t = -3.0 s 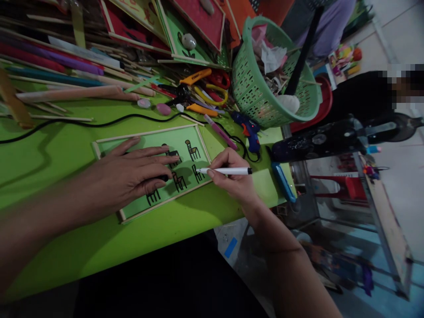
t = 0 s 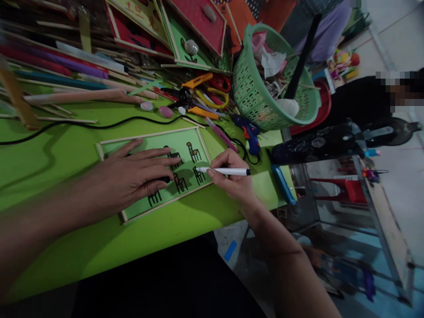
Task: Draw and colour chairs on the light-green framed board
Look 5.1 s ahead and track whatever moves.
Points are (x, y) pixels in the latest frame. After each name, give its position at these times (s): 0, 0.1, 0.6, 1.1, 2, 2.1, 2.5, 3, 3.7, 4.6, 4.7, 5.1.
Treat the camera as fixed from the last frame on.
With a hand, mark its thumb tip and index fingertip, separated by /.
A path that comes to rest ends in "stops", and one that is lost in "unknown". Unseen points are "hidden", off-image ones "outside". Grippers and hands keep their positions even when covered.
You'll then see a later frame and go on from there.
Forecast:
white marker with black tip: (224, 170) (224, 170) (226, 169) (224, 167) (222, 171) (221, 170) (220, 170) (220, 169) (223, 168) (232, 165) (240, 160) (245, 157)
left hand: (167, 184)/(172, 182) (167, 184)/(172, 182) (167, 185)/(172, 183) (166, 185)/(171, 183) (167, 186)/(172, 183) (167, 186)/(172, 183) (167, 186)/(171, 184) (167, 186)/(172, 184) (167, 187)/(172, 184) (167, 186)/(171, 183) (166, 186)/(170, 182) (159, 177)/(161, 170)
right hand: (205, 172)/(213, 171) (205, 172)/(213, 171) (206, 169)/(216, 168) (207, 169)/(212, 164) (205, 172)/(211, 171) (205, 172)/(210, 171) (204, 172)/(209, 172) (204, 169)/(210, 170) (207, 169)/(212, 169) (217, 163)/(223, 163) (226, 157)/(232, 158) (233, 154)/(235, 151)

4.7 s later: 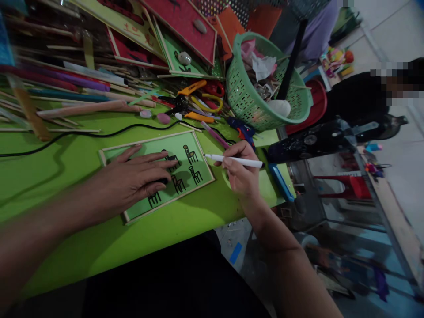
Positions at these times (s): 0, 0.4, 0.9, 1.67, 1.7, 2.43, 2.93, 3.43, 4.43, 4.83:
white marker with black tip: (234, 160) (235, 156) (232, 153) (198, 162) (197, 162) (187, 168) (183, 174) (140, 121) (134, 120) (134, 120)
black marker cap: hidden hidden (138, 155) (142, 158) (142, 158) (149, 167) (145, 173) (102, 124) (102, 117) (102, 117)
pink marker: (218, 139) (218, 139) (218, 139) (218, 139) (218, 139) (218, 139) (218, 139) (219, 134) (221, 181) (270, 156)
translucent pink marker cap: (205, 126) (205, 126) (205, 126) (205, 126) (205, 126) (205, 126) (205, 126) (205, 125) (187, 185) (163, 185)
left hand: (166, 187)/(170, 184) (158, 179)/(161, 173) (146, 160)/(154, 154) (150, 167)/(141, 159) (149, 167)/(141, 159) (156, 176)/(144, 165) (152, 179)/(148, 173) (108, 128)/(103, 125) (183, 186)/(175, 189) (172, 176)/(157, 191)
right hand: (221, 158)/(227, 158) (226, 155)/(229, 152) (250, 147)/(233, 148) (209, 158)/(206, 164) (207, 158)/(205, 163) (184, 168)/(189, 170) (186, 169)/(190, 175) (218, 136)/(223, 137) (208, 189)/(197, 183) (269, 145)/(258, 164)

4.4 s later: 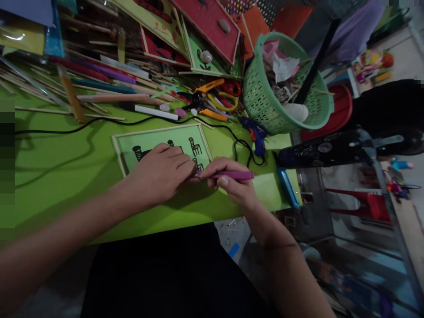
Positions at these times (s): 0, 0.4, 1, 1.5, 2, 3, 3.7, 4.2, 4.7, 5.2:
pink marker: (229, 176) (279, 158) (229, 167) (228, 167) stops
translucent pink marker cap: (195, 177) (173, 173) hidden hidden hidden hidden hidden hidden hidden hidden
left hand: (191, 178)/(184, 179) (183, 166)/(169, 178) (192, 198)/(186, 201) stops
right hand: (215, 181)/(206, 175) (279, 147)/(266, 165) (218, 166)/(223, 165) (217, 165)/(223, 166) (215, 164)/(221, 167) stops

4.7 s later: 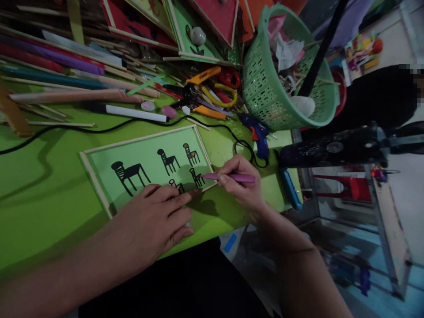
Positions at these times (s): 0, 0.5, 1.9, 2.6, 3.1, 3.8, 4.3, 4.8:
right hand: (216, 175)/(221, 177) (215, 178)/(221, 179) (216, 176)/(222, 178) (216, 176)/(222, 177) (214, 180)/(222, 180) (208, 179)/(215, 176) stops

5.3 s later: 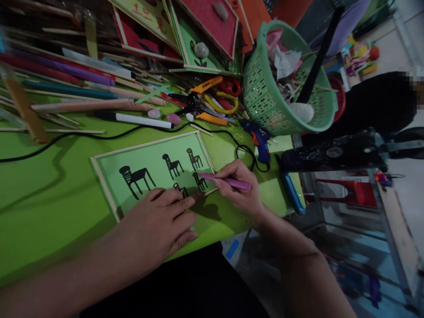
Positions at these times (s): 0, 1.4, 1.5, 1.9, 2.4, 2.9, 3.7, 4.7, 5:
pink marker: (225, 181) (269, 161) (270, 161) (267, 166) (233, 186) (231, 186) (233, 184) (239, 176) (235, 181)
left hand: (196, 223)/(187, 224) (131, 147)/(140, 141) (120, 137)/(125, 144) (122, 135)/(108, 144) (129, 152)/(108, 147) (125, 151)/(104, 143) (126, 150)/(105, 144) (123, 147)/(109, 148) (122, 148)/(107, 149)
right hand: (212, 182)/(218, 180) (281, 153)/(265, 156) (284, 155)/(267, 158) (273, 158)/(261, 160) (219, 187)/(228, 186) (217, 188)/(225, 187) (218, 185)/(226, 183) (229, 175)/(233, 176) (222, 180)/(229, 180)

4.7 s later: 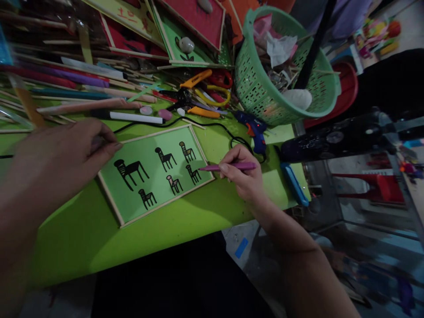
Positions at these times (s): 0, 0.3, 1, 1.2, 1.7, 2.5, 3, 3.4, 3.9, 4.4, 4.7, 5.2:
light-green framed board with chair drawings: (155, 173) (155, 173) (155, 173) (154, 173) (155, 167) (155, 160) (155, 160) (154, 160) (155, 162) (156, 162) (152, 167) hidden
pink marker: (228, 166) (225, 171) (225, 170) (230, 165) (245, 150) (239, 156) stops
left hand: (118, 144)/(108, 146) (117, 144)/(106, 147) (116, 144)/(106, 146) (115, 146)/(106, 146) (105, 132)/(99, 132) (94, 122)/(86, 122) (94, 124)/(89, 121) (93, 123)/(91, 121) (95, 124)/(89, 123) (102, 123)/(93, 125) (105, 126)/(99, 128) unknown
right hand: (217, 165)/(224, 167) (211, 171)/(220, 171) (212, 170)/(220, 171) (223, 162)/(228, 164) (236, 152)/(234, 142) (215, 168)/(228, 147) (215, 168)/(227, 147) (214, 168)/(227, 148) (214, 169)/(226, 149) (217, 166)/(226, 148) (223, 163)/(230, 148) (225, 162)/(231, 149)

